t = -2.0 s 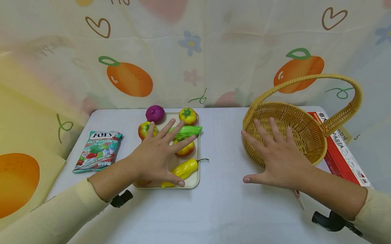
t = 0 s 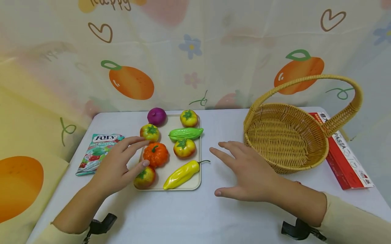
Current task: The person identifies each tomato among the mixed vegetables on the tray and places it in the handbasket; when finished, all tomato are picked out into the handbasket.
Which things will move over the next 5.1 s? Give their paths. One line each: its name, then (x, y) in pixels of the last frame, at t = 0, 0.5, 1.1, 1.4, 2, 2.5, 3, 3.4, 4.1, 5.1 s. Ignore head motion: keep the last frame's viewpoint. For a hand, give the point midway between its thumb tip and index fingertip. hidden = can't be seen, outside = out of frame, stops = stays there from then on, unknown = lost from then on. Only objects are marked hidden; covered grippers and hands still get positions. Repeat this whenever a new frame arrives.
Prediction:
left hand: (146, 153) (133, 159) (134, 174) (135, 176) (138, 175) stops
right hand: (208, 170) (191, 174) (166, 176) (154, 175) (139, 178) (136, 179) (136, 179) (137, 178) (137, 178) (142, 173)

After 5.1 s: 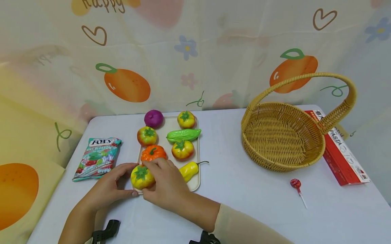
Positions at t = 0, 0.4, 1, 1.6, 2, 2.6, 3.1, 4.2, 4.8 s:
yellow-red tomato: (143, 177) (151, 171) (166, 164) (190, 160) (197, 160) (214, 160) (233, 155) (264, 130) (264, 123)
right hand: (140, 176) (148, 172) (163, 165) (186, 161) (195, 161) (211, 161) (231, 155) (261, 130) (261, 121)

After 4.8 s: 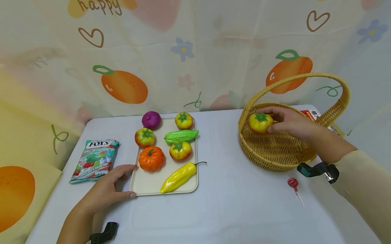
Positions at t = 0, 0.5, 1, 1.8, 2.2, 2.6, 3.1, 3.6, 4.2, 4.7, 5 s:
right hand: (258, 121) (255, 119) (254, 119) (253, 120) (253, 120) (254, 119) (259, 113) (266, 109) (270, 115) (269, 125) (264, 133)

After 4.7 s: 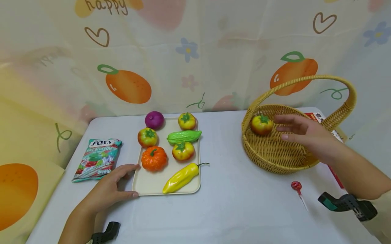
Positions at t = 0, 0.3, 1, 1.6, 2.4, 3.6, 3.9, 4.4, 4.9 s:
right hand: (273, 127) (268, 135) (250, 145) (230, 150) (206, 149) (185, 147) (183, 147) (181, 149) (181, 150)

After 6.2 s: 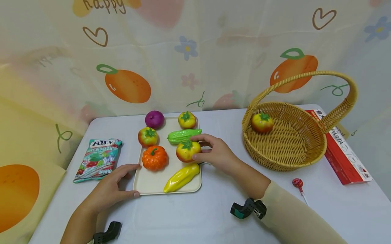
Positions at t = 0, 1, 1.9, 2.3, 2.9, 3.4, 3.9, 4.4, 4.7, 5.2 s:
yellow-red tomato: (188, 151) (216, 147) (259, 136) (271, 129) (280, 118) (285, 114) (284, 119) (284, 126) stops
right hand: (188, 147) (216, 144) (259, 133) (272, 126) (277, 115) (282, 111) (283, 116) (282, 122) stops

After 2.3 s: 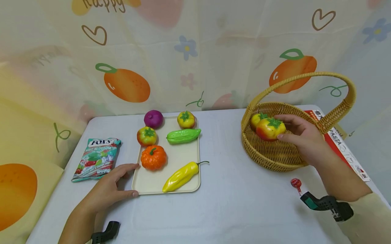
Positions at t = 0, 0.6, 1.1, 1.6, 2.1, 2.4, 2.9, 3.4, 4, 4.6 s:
yellow-red tomato: (271, 129) (279, 118) (284, 114) (283, 120) (283, 126) stops
right hand: (271, 126) (276, 116) (281, 111) (282, 117) (281, 122) (281, 123) (281, 123) (281, 123) (286, 120) (282, 127)

